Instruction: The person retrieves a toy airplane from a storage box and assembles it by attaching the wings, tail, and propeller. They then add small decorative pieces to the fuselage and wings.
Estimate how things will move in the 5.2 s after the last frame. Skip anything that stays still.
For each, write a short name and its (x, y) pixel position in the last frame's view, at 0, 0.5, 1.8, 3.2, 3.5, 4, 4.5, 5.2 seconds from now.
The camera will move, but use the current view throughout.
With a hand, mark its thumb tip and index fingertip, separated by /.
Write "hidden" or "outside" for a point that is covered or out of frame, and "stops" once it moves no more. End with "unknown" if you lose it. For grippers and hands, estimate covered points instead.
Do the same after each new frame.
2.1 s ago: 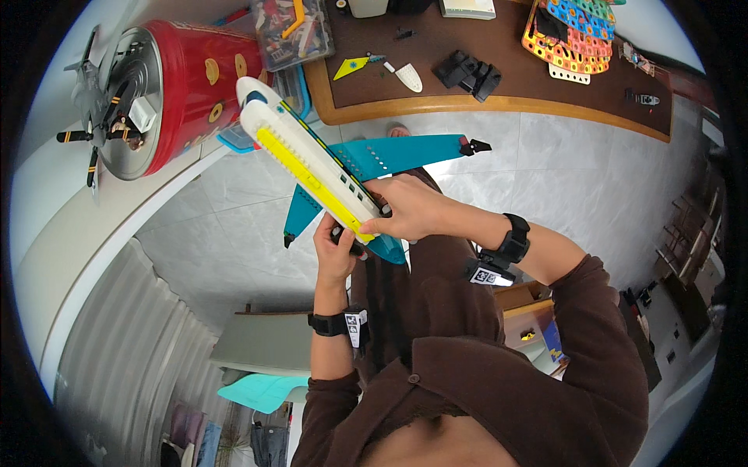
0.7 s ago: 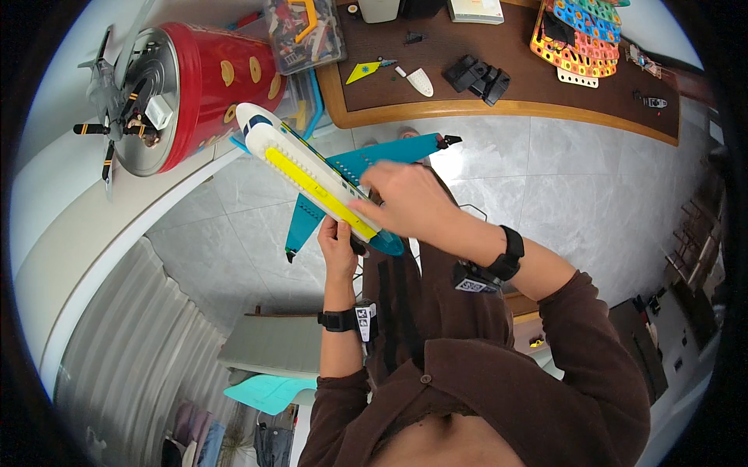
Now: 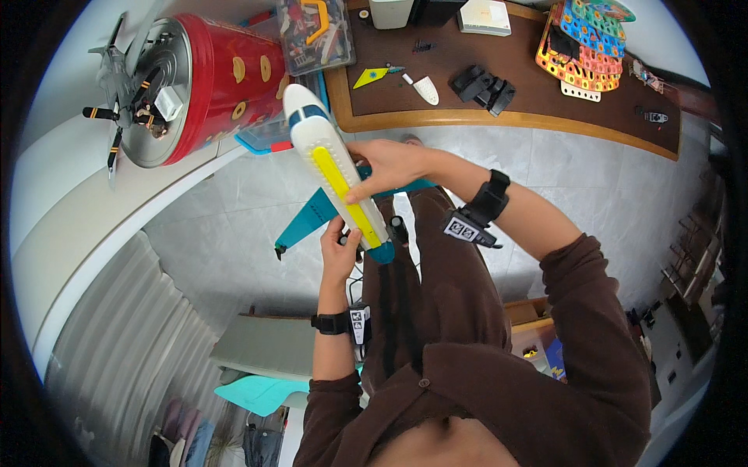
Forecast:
white and teal toy airplane: (341, 181) (348, 191) (312, 215) (306, 207) (310, 208) (304, 210) (302, 208) (295, 220)
yellow tail fin: (372, 76) (372, 76) (372, 76) (372, 76) (372, 76) (372, 76) (370, 79) (374, 148)
dark gray wedge plate: (421, 48) (421, 48) (415, 46) (402, 143) hidden hidden hidden hidden
left hand: (359, 228)/(352, 212) (359, 234)/(359, 224) (325, 230)/(325, 229) (314, 219)/(324, 210) (313, 219)/(324, 209) (309, 218)/(320, 208) (308, 222)/(319, 211) (292, 238)/(304, 219)
right hand: (347, 203)/(343, 168) (337, 189)/(344, 163) (424, 52)/(424, 45) (409, 150)/(406, 140) (426, 109)/(422, 106) (392, 85)/(392, 79) (377, 81)/(376, 71) (379, 152)/(375, 158)

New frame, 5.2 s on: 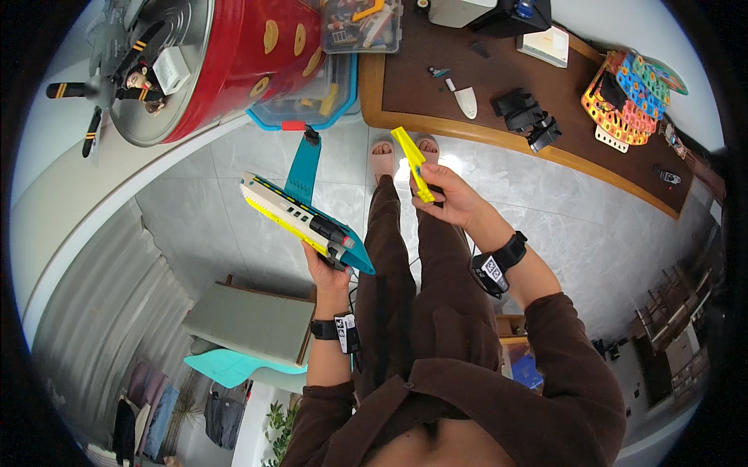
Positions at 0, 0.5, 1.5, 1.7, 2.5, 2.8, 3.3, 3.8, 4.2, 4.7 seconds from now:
white and teal toy airplane: (304, 221) (308, 214) (318, 202) (315, 202) (317, 209) (319, 208) (321, 206) (321, 201) (321, 198) (318, 206)
yellow tail fin: (415, 163) (448, 143) (459, 101) (471, 120) (471, 99) (479, 105) (462, 75) stops
left hand: (299, 241)/(314, 220) (308, 231)/(320, 210) (318, 216)/(329, 207) (316, 216)/(328, 205) (316, 222)/(329, 212) (317, 221)/(331, 210) (319, 217)/(333, 208) (318, 212)/(332, 205) (320, 208)/(334, 201) (324, 218)/(334, 209)
right hand: (421, 171)/(415, 176) (440, 152)/(440, 149) (457, 113)/(463, 108) (475, 126)/(479, 122) (472, 101)/(477, 102) (478, 110)/(483, 113) (460, 81)/(467, 84) (457, 113)/(476, 103) (458, 105)/(475, 97) (450, 115)/(464, 105)

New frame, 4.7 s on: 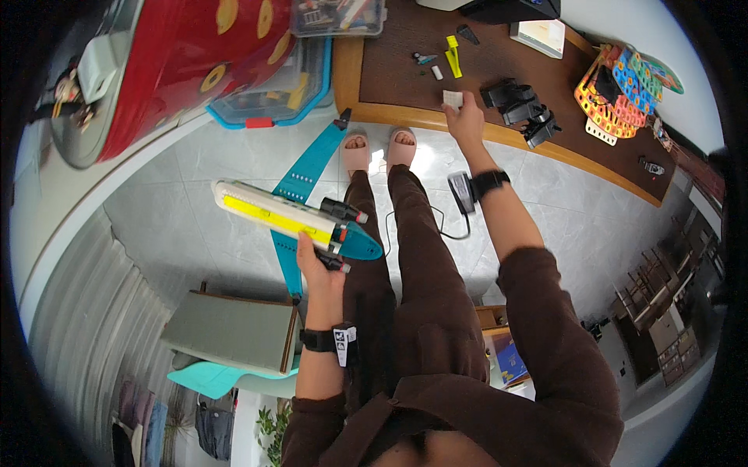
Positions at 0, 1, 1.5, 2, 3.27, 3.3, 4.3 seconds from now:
white and teal toy airplane: (292, 218) (273, 285) (275, 297) (275, 303) (260, 331) (260, 331) (279, 286)
white curved tail cover: (452, 100) (384, 321) (380, 328) (382, 341) (363, 340) (364, 340) (365, 298)
left hand: (300, 232)/(311, 220) (308, 298)/(312, 270) (302, 321)/(310, 290) (332, 333)/(314, 296) (303, 336)/(295, 294) (303, 337)/(294, 297) (312, 296)/(306, 263)
right hand: (442, 107)/(457, 95) (378, 321)/(389, 298) (364, 343)/(379, 297) (364, 348)/(378, 314) (371, 355)/(389, 331) (369, 356)/(386, 332) (363, 300)/(371, 274)

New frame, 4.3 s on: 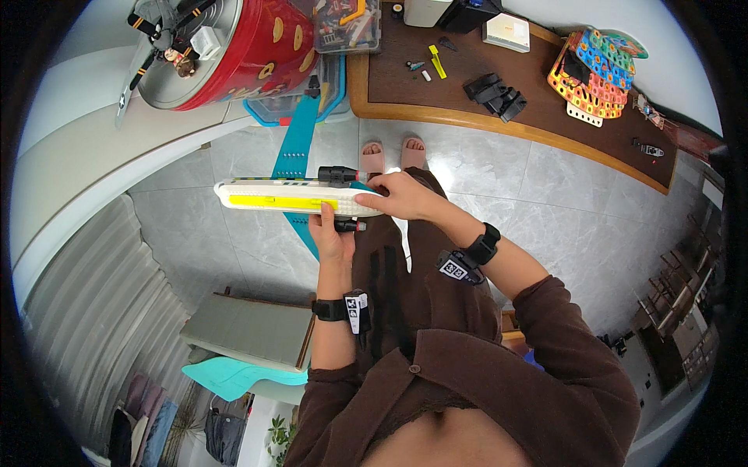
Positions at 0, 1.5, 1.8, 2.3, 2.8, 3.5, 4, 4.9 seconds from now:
white and teal toy airplane: (299, 196) (297, 191) (293, 190) (296, 183) (312, 176) (314, 186) (325, 163) (312, 168)
yellow tail fin: (437, 62) (438, 62) (434, 59) (409, 160) (395, 159) (395, 170) (423, 198) (403, 199)
white curved tail cover: (362, 204) (355, 196) (353, 189) (364, 175) (382, 170) (386, 184) (402, 192) (389, 176)
left hand: (323, 204)/(321, 189) (333, 199)/(318, 189) (326, 195)/(314, 185) (329, 185)/(323, 175) (346, 172)/(346, 167) (357, 175)/(354, 172) (375, 185)/(353, 168) (357, 188)/(338, 170)
right hand: (359, 198)/(368, 194) (426, 55)/(443, 50) (429, 48)/(440, 48) (412, 158)/(417, 154) (396, 160)/(406, 157) (392, 173)/(407, 172) (401, 189)/(401, 188) (402, 186)/(404, 193)

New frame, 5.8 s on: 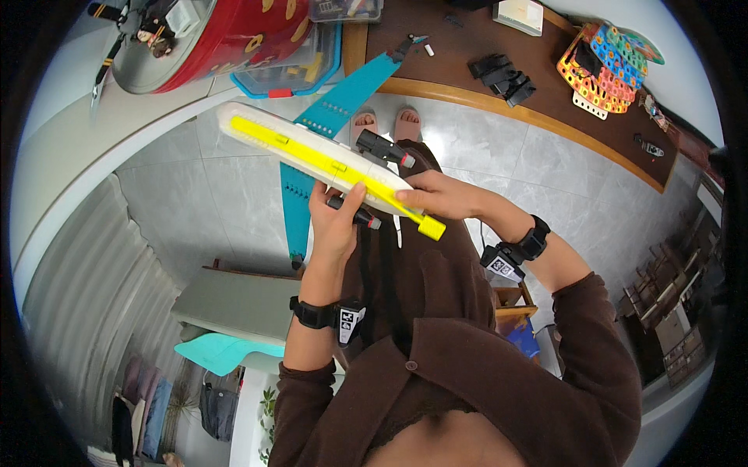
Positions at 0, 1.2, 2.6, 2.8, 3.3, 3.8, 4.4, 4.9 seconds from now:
white and teal toy airplane: (321, 158) (372, 210) (363, 220) (362, 209) (350, 180) (344, 167) (348, 146) (338, 145)
yellow tail fin: (413, 215) (404, 216) (374, 237) (389, 226) (410, 256) (400, 259) (402, 248) (399, 240)
white curved tail cover: (400, 195) (410, 229) (392, 246) (400, 235) (409, 239) (402, 238) (390, 228) (388, 220)
dark gray wedge plate: hidden hidden hidden hidden (476, 212) (480, 191) (471, 148) (479, 141)
left hand: (361, 188)/(345, 166) (384, 206)/(395, 200) (362, 217)/(382, 213) (368, 209)/(382, 198) (375, 219)/(373, 191) (374, 218)/(364, 182) (381, 213)/(360, 173) (372, 208)/(351, 171)
right hand: (395, 197)/(402, 209) (420, 258)/(392, 214) (401, 269)/(378, 236) (400, 261)/(398, 236) (487, 204)/(467, 180) (496, 175)/(468, 149) (479, 156)/(480, 149) (478, 132)/(472, 125)

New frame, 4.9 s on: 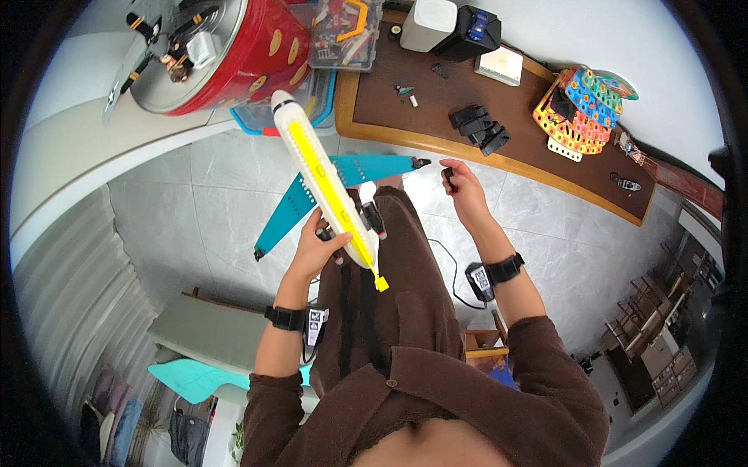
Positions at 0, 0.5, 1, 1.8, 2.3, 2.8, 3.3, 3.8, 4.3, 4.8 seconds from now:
white and teal toy airplane: (325, 179) (317, 181) (308, 180) (298, 199) (308, 189) (322, 179) (316, 176) (319, 168) stops
yellow tail fin: (374, 267) (366, 256) (356, 247) (351, 287) (367, 288) (377, 282) (372, 279) (377, 281) (373, 278) (374, 275)
white curved tail cover: (365, 249) (360, 237) (352, 230) (353, 265) (359, 265) (368, 259) (365, 255) (370, 255) (368, 254) (368, 248)
dark gray wedge plate: (450, 180) (440, 75) hidden hidden (493, 194) (429, 172) (420, 168) (402, 157) (424, 137) (444, 134)
dark gray wedge plate: (439, 70) (439, 70) (432, 64) (445, 143) (461, 158) (393, 163) (382, 163) (365, 153) (361, 149) (362, 146)
left hand: (351, 237)/(334, 203) (344, 225)/(331, 202) (333, 220)/(321, 202) (327, 249)/(320, 220) (340, 255)/(323, 216) (354, 246)/(336, 205) (348, 239)/(333, 199) (353, 240)/(337, 195) (350, 238)/(336, 191) (349, 231)/(333, 189)
right hand: (449, 172)/(444, 166) (433, 72)/(443, 73) (424, 63)/(432, 65) (459, 150)/(461, 147) (468, 177)/(475, 162) (398, 171)/(401, 170) (388, 166)/(392, 167) (383, 158)/(393, 144) (434, 139)/(427, 123) (459, 137)/(452, 125)

